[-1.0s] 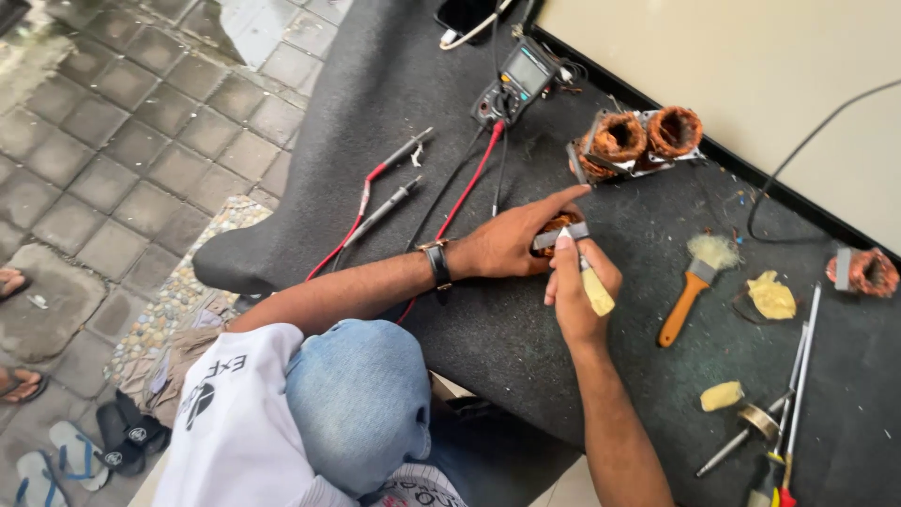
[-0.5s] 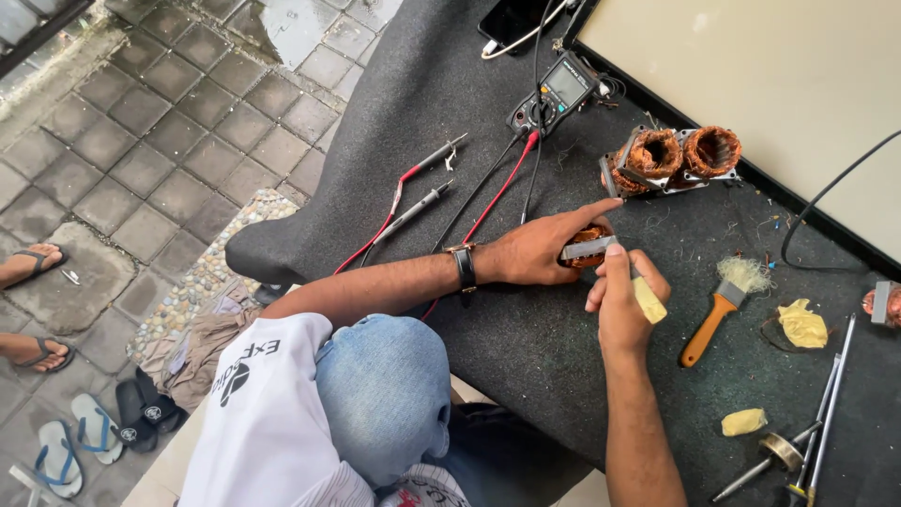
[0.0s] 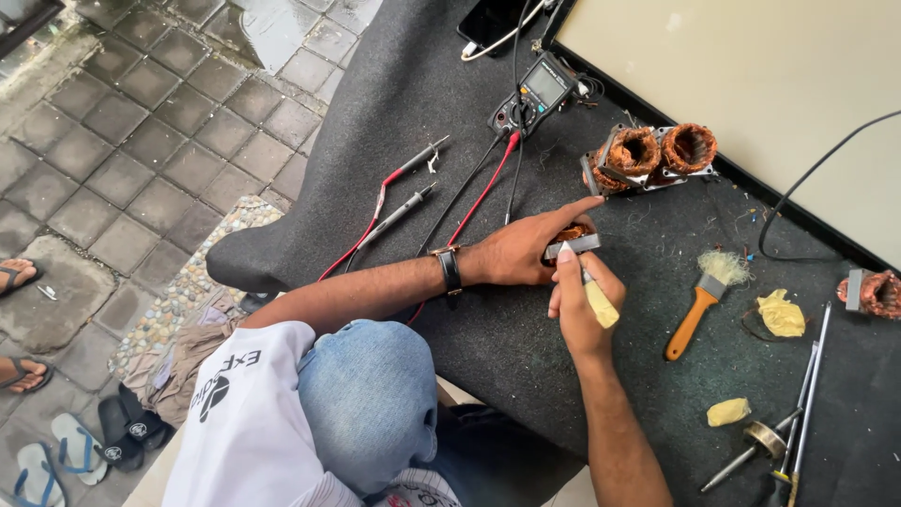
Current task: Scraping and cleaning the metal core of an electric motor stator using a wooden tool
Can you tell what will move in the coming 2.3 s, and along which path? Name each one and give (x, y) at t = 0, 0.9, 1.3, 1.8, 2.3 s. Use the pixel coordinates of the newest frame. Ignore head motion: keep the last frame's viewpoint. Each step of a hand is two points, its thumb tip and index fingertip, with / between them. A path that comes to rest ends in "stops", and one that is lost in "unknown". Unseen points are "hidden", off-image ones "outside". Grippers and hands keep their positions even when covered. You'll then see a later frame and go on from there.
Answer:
scraper with pale yellow handle: (595, 296) (620, 292) (599, 296) (616, 292) (630, 289)
right hand: (564, 252)/(554, 280) (595, 246)/(578, 270) (574, 249)/(560, 274) (591, 247)/(576, 268) (602, 242)/(589, 275)

